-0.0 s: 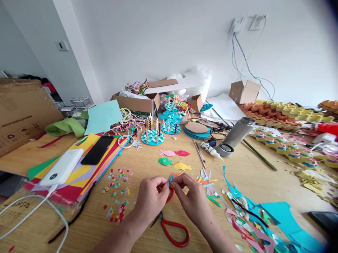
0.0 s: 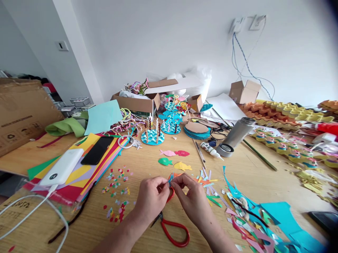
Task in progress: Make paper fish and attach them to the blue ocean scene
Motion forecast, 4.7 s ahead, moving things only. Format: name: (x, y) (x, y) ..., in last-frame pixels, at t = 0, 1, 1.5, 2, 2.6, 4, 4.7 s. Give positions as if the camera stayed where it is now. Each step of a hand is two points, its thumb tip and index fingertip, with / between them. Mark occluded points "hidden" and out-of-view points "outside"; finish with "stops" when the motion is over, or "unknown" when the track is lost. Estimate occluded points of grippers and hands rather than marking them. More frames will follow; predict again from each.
blue paper fish: (171, 180) (173, 182) (162, 169) (152, 160) (162, 164) (163, 172) (162, 174)
red-handled scissors: (169, 221) (169, 221) (166, 217) (172, 205) (178, 187) (180, 193) (176, 199)
left hand: (167, 184)/(171, 192) (168, 186)/(171, 195) (161, 171)/(163, 174) (151, 163)/(152, 164) (160, 169)/(161, 168) (165, 174)/(165, 168) (164, 174)/(165, 169)
right hand: (173, 182)/(173, 189) (175, 186)/(175, 192) (169, 213)/(167, 206) (173, 201)/(168, 204) (177, 183)/(175, 169) (179, 180)/(168, 180) (173, 183)/(162, 187)

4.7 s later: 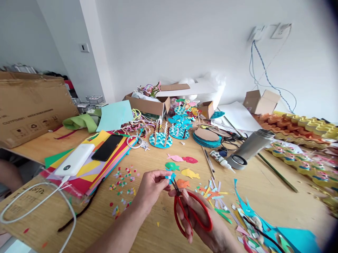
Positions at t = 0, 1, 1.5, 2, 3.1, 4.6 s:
red-handled scissors: (187, 207) (188, 207) (191, 201) (187, 207) stops
right hand: (183, 190)/(170, 193) (185, 190)/(171, 190) (186, 189)/(176, 185) (182, 191)/(169, 190) (184, 188)/(170, 190) (184, 189)/(172, 193)

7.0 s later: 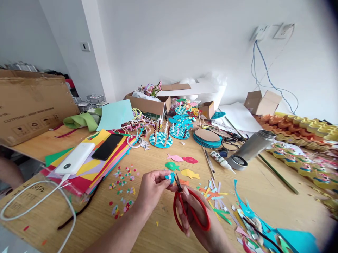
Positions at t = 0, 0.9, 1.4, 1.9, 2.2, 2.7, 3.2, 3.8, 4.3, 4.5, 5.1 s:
red-handled scissors: (187, 204) (186, 206) (188, 206) (180, 214) (186, 208) (187, 207) (188, 209) (189, 210) (193, 210) (193, 210) (196, 211)
left hand: (173, 180)/(172, 172) (173, 180)/(172, 172) (177, 183)/(176, 175) (171, 177)/(170, 170) (170, 176)/(171, 170) (169, 176)/(176, 172) (169, 177)/(178, 174) (171, 181)/(178, 176) (175, 187)/(181, 177) (176, 187)/(180, 177) (175, 186)/(177, 175)
right hand: (183, 189)/(173, 191) (181, 190)/(169, 191) (185, 190)/(172, 192) (167, 211)/(171, 191) (173, 198)/(172, 195) (180, 193)/(176, 202) (182, 192)/(173, 196) (183, 194)/(173, 197) (189, 191)/(175, 198) (188, 190)/(175, 198) (189, 196)/(179, 196)

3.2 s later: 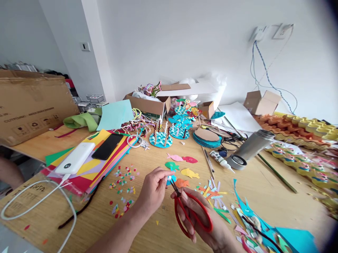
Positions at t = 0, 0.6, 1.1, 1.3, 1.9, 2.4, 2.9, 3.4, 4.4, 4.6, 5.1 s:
blue paper fish: (171, 180) (172, 180) (173, 181) (173, 181) (172, 180) (171, 177) (167, 170) (170, 174) (177, 183) (177, 184) (169, 178)
red-handled scissors: (188, 208) (189, 208) (192, 209) (192, 209) (195, 209) (191, 210) (175, 219) (171, 224) (195, 194) (194, 194) (190, 200)
left hand: (169, 176)/(178, 173) (171, 180)/(177, 175) (175, 186)/(180, 176) (175, 186)/(180, 176) (175, 185)/(177, 174) (174, 181)/(175, 170) (168, 173)/(166, 162) (170, 178)/(169, 166) (181, 191)/(177, 177) (181, 190)/(181, 185) (172, 177)/(169, 176)
right hand: (182, 191)/(173, 195) (183, 193)/(173, 196) (188, 190)/(175, 197) (187, 189)/(174, 197) (189, 195)/(178, 196) (183, 196)/(177, 200) (175, 224)/(166, 215) (166, 229)/(162, 227) (184, 186)/(187, 176) (181, 189)/(186, 177) (189, 186)/(177, 184)

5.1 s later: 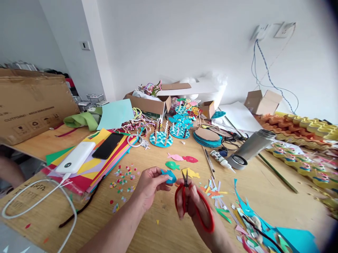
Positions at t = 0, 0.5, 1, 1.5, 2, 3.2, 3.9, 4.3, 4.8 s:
red-handled scissors: (191, 200) (184, 204) (186, 204) (187, 202) (185, 205) (187, 205) (188, 205) (189, 205) (192, 205)
left hand: (172, 176)/(169, 175) (172, 176)/(166, 169) (172, 175)/(168, 172) (173, 174)/(168, 170) (171, 172)/(166, 170) (172, 173)/(168, 170) (173, 177)/(173, 165) (175, 176)/(175, 168) (175, 177)/(173, 168)
right hand: (190, 185)/(178, 183) (184, 188)/(169, 190) (185, 187)/(170, 191) (191, 185)/(174, 191) (186, 188)/(170, 191) (189, 188)/(173, 191) stops

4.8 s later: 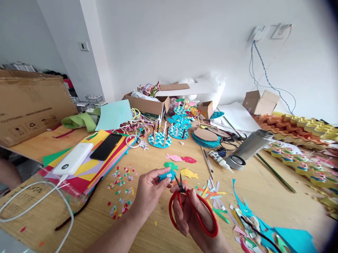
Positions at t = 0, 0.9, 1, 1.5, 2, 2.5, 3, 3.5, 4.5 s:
blue paper fish: (168, 176) (168, 176) (168, 176) (166, 174) (167, 176) (161, 169) (164, 170) (177, 183) (175, 187)
red-handled scissors: (189, 206) (185, 206) (185, 206) (187, 206) (185, 205) (178, 216) (172, 219) (175, 219) (175, 219)
left hand: (173, 178)/(171, 169) (171, 179)/(172, 170) (172, 179)/(173, 171) (171, 176)/(166, 161) (171, 178)/(171, 168) (164, 169)/(159, 157) (166, 171)/(163, 165) (178, 184)/(175, 182) (176, 186)/(177, 195)
right hand: (190, 188)/(172, 190) (186, 189)/(170, 193) (186, 189)/(172, 198) (186, 190)/(171, 189) (183, 189)/(169, 191) (175, 215)/(170, 197) (173, 221)/(165, 213) (179, 187)/(179, 194) (178, 189)/(176, 195)

